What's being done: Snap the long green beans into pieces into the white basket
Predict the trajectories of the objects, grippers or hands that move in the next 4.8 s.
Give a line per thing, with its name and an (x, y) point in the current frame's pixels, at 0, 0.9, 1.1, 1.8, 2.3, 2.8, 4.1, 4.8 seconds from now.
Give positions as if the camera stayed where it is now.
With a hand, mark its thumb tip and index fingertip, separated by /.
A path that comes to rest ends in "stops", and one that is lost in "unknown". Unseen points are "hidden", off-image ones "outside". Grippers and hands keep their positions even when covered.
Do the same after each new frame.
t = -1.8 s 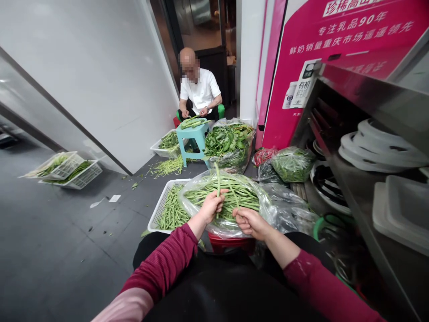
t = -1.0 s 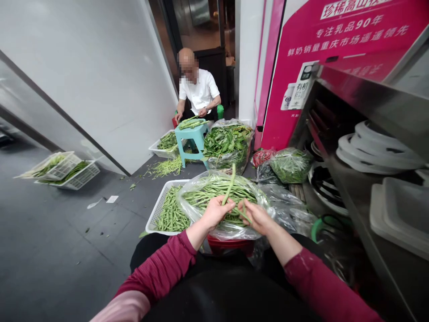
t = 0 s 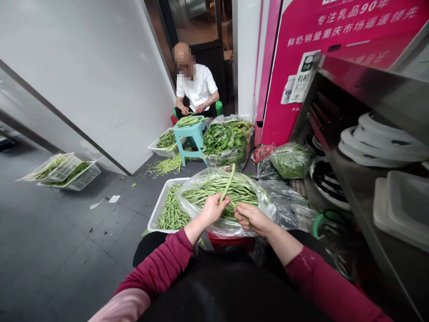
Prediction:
long green bean: (227, 185) (230, 204) (228, 204) (238, 223) (227, 218) (222, 208) hidden hidden
bunch of snapped green bean pieces: (244, 218) (255, 198) (251, 201) (248, 215) (245, 226) (251, 228) hidden (238, 234)
left hand: (230, 200)/(230, 203) (219, 219)/(216, 221) (218, 217)/(216, 218) (230, 235)/(225, 237) (224, 221)/(224, 213) (214, 203)/(208, 211) (227, 209)/(223, 212) (219, 218)/(214, 219)
right hand: (236, 207)/(236, 212) (243, 198)/(244, 197) (243, 201)/(243, 198) (236, 207)/(236, 208) (229, 216)/(229, 225) (234, 211)/(234, 218) (237, 208)/(236, 207) (225, 216)/(226, 221)

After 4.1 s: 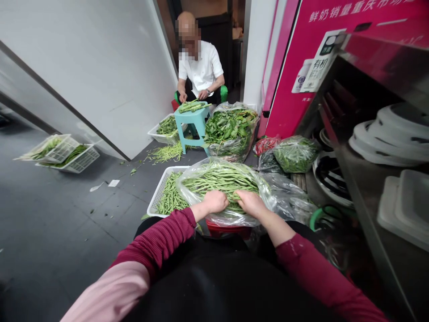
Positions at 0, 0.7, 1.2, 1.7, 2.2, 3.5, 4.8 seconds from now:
bunch of snapped green bean pieces: hidden (236, 223) (240, 206) (240, 214) (248, 220) (246, 218) hidden
long green bean: hidden (220, 208) (221, 219) (226, 217) (229, 196) (234, 210) hidden
left hand: (226, 199)/(222, 202) (218, 208)/(213, 209) (217, 221)/(219, 224) (221, 212)/(217, 219) (221, 183)/(220, 188) (235, 214)/(233, 214) (232, 222)/(235, 222)
right hand: (236, 198)/(235, 197) (224, 206)/(225, 211) (232, 198)/(236, 201) (236, 199)/(237, 201) (238, 201)/(240, 213) (240, 198)/(243, 207) (254, 227)/(254, 226)

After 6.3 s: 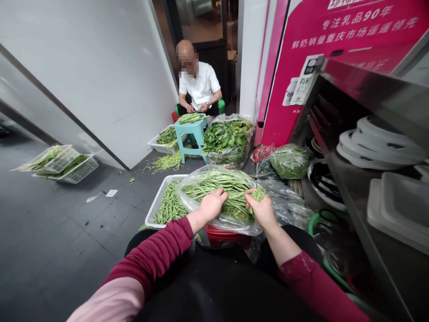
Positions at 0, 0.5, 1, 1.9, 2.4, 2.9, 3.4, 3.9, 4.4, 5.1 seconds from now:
bunch of snapped green bean pieces: (256, 197) (249, 214) (246, 219) (244, 230) (245, 217) (234, 231) (237, 221) (250, 204) (234, 216) (246, 221)
long green bean: hidden hidden hidden hidden (230, 225) (227, 220) (229, 212) (228, 201) (228, 214) (229, 197)
left hand: (222, 200)/(226, 198) (211, 196)/(219, 192) (220, 196)/(224, 186) (226, 216)/(221, 213) (220, 221)/(215, 226) (226, 221)/(219, 224) (232, 212)/(224, 218) (217, 208)/(215, 208) (230, 221)/(229, 229) (227, 179)/(232, 187)
right hand: (244, 194)/(246, 193) (240, 201)/(243, 207) (235, 210)/(233, 213) (231, 226)/(233, 228) (241, 201)/(241, 204) (228, 231)/(225, 224) (230, 219)/(229, 214) (245, 196)/(245, 193) (228, 206)/(228, 206) (236, 213)/(234, 212)

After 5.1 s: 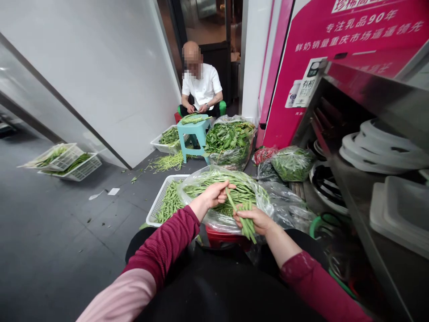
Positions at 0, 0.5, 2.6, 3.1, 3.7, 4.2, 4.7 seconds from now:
long green bean: hidden hidden hidden hidden (223, 201) (214, 219) (203, 183)
left hand: (229, 180)/(233, 187) (222, 180)/(218, 185) (209, 217)/(210, 216) (205, 200)/(207, 197) (221, 208)/(218, 208) (222, 212)/(218, 217) (216, 188)/(208, 198)

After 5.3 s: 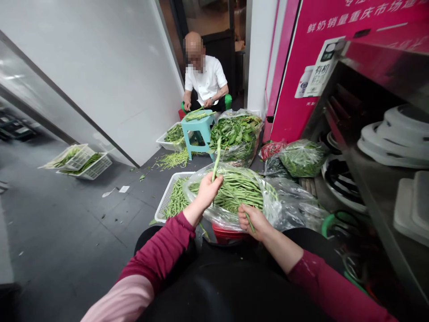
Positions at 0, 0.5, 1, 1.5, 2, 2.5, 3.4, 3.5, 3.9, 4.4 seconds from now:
long green bean: (217, 163) (223, 189) (276, 212) (233, 189) (235, 196) (233, 203) (230, 213) (231, 203) (245, 219) (232, 202)
bunch of snapped green bean pieces: (249, 222) (245, 215) (254, 220) (247, 217) (258, 211) (260, 207) (254, 224) (255, 218) (260, 210) (255, 219)
left hand: (225, 180)/(220, 184) (232, 192)/(228, 195) (249, 213)/(250, 215) (237, 200)/(235, 204) (230, 201)/(223, 210) (225, 210)/(218, 218) (228, 210)/(222, 210) (226, 205)/(220, 205) (237, 221)/(230, 222) (227, 201)/(225, 206)
right hand: (240, 202)/(243, 211) (239, 202)/(237, 213) (243, 195)/(244, 207) (238, 201)/(238, 210) (251, 191)/(252, 192) (254, 190)/(254, 193) (239, 213)/(240, 221) (242, 204)/(243, 212) (253, 188)/(256, 197) (240, 202)/(245, 211)

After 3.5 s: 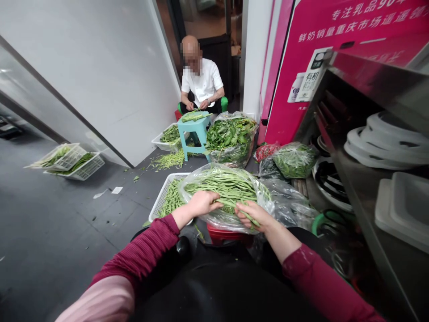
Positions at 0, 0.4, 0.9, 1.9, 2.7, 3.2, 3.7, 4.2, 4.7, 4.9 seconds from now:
long green bean: (226, 203) (240, 219) (227, 202) hidden hidden hidden hidden hidden hidden hidden
bunch of snapped green bean pieces: (249, 217) (254, 210) (250, 218) (248, 220) (247, 212) (248, 210) (250, 213) (244, 208) (245, 220) (246, 213)
long green bean: hidden hidden hidden hidden hidden (217, 162) (207, 169) (213, 173) (222, 188) (225, 189)
left hand: (221, 205)/(216, 205) (232, 221)/(225, 222) (223, 201)/(221, 207) unknown
right hand: (236, 204)/(238, 212) (248, 188)/(250, 197) (234, 202)/(239, 211) (237, 201)/(242, 206) (236, 196)/(238, 197) (238, 195)/(239, 197) (240, 198)/(241, 202) (238, 203)/(240, 207) (233, 203)/(232, 211) (240, 193)/(242, 202)

